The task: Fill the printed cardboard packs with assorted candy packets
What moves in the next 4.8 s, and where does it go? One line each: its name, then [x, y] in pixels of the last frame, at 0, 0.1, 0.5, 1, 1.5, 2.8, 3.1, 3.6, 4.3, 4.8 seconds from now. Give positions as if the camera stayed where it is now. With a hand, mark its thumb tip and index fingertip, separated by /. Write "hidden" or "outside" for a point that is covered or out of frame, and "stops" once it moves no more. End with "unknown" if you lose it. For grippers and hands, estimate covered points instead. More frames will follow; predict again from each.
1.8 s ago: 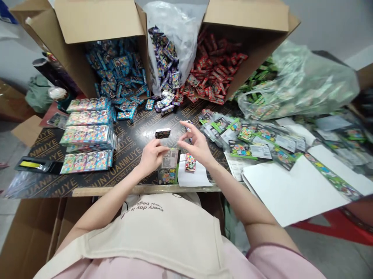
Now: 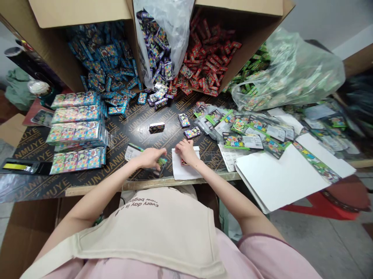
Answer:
printed candy pack: [146, 159] [151, 151] [153, 159] [151, 160] [149, 161] [67, 163] [72, 159] stops
printed candy pack: hidden hidden hidden hidden hidden hidden hidden [213, 125] [194, 128] [146, 161]
left hand: [158, 167]/[166, 155] [160, 151]/[166, 140] [154, 145]/[152, 138] [150, 143]/[153, 142] [147, 148]/[148, 145] [89, 166]/[95, 155] [88, 166]/[91, 155] [98, 162]/[93, 151] [170, 162]/[157, 128] [156, 163]/[156, 138]
right hand: [177, 149]/[177, 152] [177, 149]/[176, 151] [178, 149]/[176, 153] [179, 150]/[178, 150] [148, 141]/[153, 139] [160, 137]/[159, 134] [162, 129]/[159, 122] [211, 128]/[224, 112] [203, 135]/[192, 131] [162, 142]/[156, 131]

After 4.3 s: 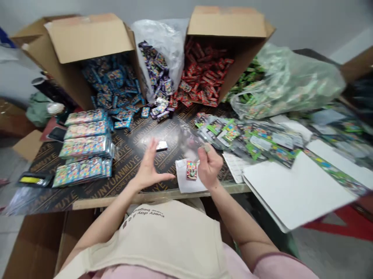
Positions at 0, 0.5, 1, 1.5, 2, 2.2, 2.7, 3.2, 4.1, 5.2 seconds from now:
printed candy pack: [192, 141] [143, 174] [142, 174] [143, 177] [141, 166] [141, 166] [148, 159] [152, 169] [153, 172] [136, 163]
left hand: [171, 175]/[157, 142] [157, 176]/[157, 151] [147, 170]/[157, 164] [153, 176]/[158, 168] [143, 162]/[148, 164] [142, 160]/[146, 164] [145, 156]/[146, 158] [143, 148]/[151, 149] [155, 157]/[153, 156] [116, 162]/[116, 159]
right hand: [200, 147]/[191, 144] [162, 155]/[156, 145] [152, 164]/[155, 159] [152, 169]/[149, 165] [152, 151]/[153, 134] [148, 155]/[147, 150] [154, 172]/[153, 166] [162, 149]/[155, 149] [160, 154]/[162, 155] [144, 159]/[142, 156]

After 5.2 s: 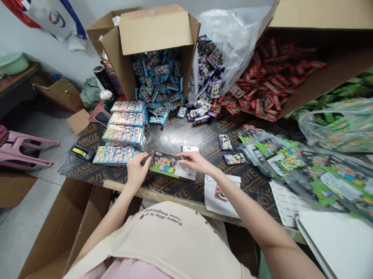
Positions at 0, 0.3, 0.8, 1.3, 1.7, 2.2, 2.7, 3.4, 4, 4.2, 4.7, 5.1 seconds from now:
printed candy pack: [173, 166] [174, 172] [174, 172] [174, 172] [174, 172] [177, 171] [178, 172] [169, 173] [168, 174] [167, 173] [172, 169] [171, 167]
purple candy packet: [190, 150] [190, 150] [190, 150] [190, 150] [190, 150] [190, 150] [190, 150] [191, 148] [200, 169] [201, 172] [195, 170] hidden
blue candy packet: hidden hidden [167, 141] [187, 162] [189, 172] [212, 165] [202, 176] hidden hidden hidden hidden hidden
left hand: [151, 158]/[151, 155] [171, 173]/[168, 156] [160, 144]/[165, 148] [188, 167]/[183, 162] [193, 172]/[189, 163] [187, 182]/[192, 158] [183, 183]/[188, 155] [183, 164]/[179, 156] [187, 176]/[185, 163] [178, 184]/[181, 158] [180, 181]/[182, 152] [181, 177]/[183, 152]
right hand: [178, 163]/[174, 158] [161, 133]/[162, 113] [170, 151]/[170, 122] [188, 175]/[189, 151] [190, 185]/[195, 158] [210, 174]/[216, 157] [200, 186]/[203, 161] [193, 153]/[187, 150] [197, 178]/[197, 160] [197, 180]/[199, 162] [193, 183]/[201, 157] [206, 150]/[215, 136]

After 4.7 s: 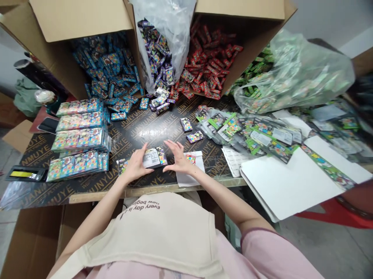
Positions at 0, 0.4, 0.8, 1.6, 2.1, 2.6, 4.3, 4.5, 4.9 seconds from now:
printed candy pack: [142, 161] [141, 159] [143, 161] [135, 164] [135, 164] [141, 163] [142, 160] stops
purple candy packet: hidden hidden [171, 100] [159, 147] [155, 165] [166, 152] hidden hidden hidden
left hand: [152, 169]/[147, 142] [153, 166]/[149, 142] [155, 165]/[152, 147] [153, 148]/[161, 151] [155, 160]/[148, 143] [152, 170]/[150, 147] [153, 162]/[152, 145] stops
right hand: [162, 168]/[164, 142] [168, 135]/[173, 120] [173, 102]/[172, 97] [166, 143]/[163, 139] [157, 176]/[150, 152] [165, 160]/[163, 141] [200, 95]/[202, 89] [193, 95]/[197, 93] [185, 93]/[193, 90]

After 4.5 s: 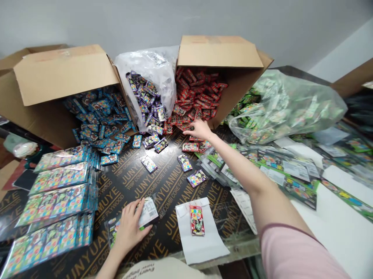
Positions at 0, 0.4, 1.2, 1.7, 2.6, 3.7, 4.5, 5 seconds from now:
printed candy pack: [132, 221] [132, 220] [133, 218] [132, 219] [112, 262] [128, 230] [136, 228] [143, 257]
red candy packet: hidden hidden hidden hidden [145, 232] [163, 229] [142, 204] [144, 233]
left hand: [147, 222]/[144, 199] [147, 223]/[145, 200] [148, 222]/[144, 198] [148, 220]/[145, 198] [148, 237]/[149, 221] [151, 240]/[145, 211] [148, 234]/[129, 201] [130, 225]/[132, 222]
right hand: [185, 133]/[189, 129] [177, 129]/[185, 125] [164, 125]/[172, 124] [162, 128]/[164, 124] [156, 247]/[157, 222] [162, 242]/[161, 215] [153, 229]/[162, 188] [151, 217]/[155, 199]

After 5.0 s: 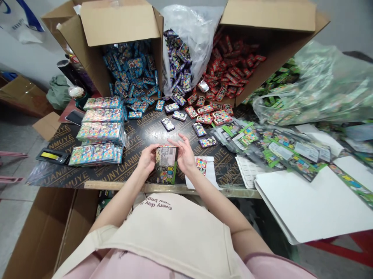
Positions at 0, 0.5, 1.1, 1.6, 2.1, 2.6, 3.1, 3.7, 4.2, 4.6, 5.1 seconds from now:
printed candy pack: [166, 164] [169, 165] [166, 163] [156, 159] [156, 162] [158, 161] [152, 154] [145, 158] [148, 165] stops
red candy packet: [168, 153] [170, 154] [175, 165] [173, 163] [175, 164] [167, 162] [171, 142] [179, 137] stops
left hand: [160, 144]/[160, 146] [167, 148]/[164, 146] [165, 168]/[170, 163] [164, 167]/[171, 159] [165, 171]/[173, 163] [153, 160]/[154, 151] [148, 159]/[147, 141] [142, 166]/[152, 148] [144, 173]/[161, 151] [141, 177]/[150, 150] [149, 176]/[155, 155]
right hand: [176, 142]/[179, 135] [180, 146]/[175, 147] [186, 158]/[187, 156] [184, 162]/[177, 159] [184, 167]/[176, 163] [175, 162]/[171, 158] [179, 144]/[177, 143] [162, 155]/[161, 156] [169, 161]/[164, 166] [186, 154]/[173, 165] [182, 144]/[178, 129]

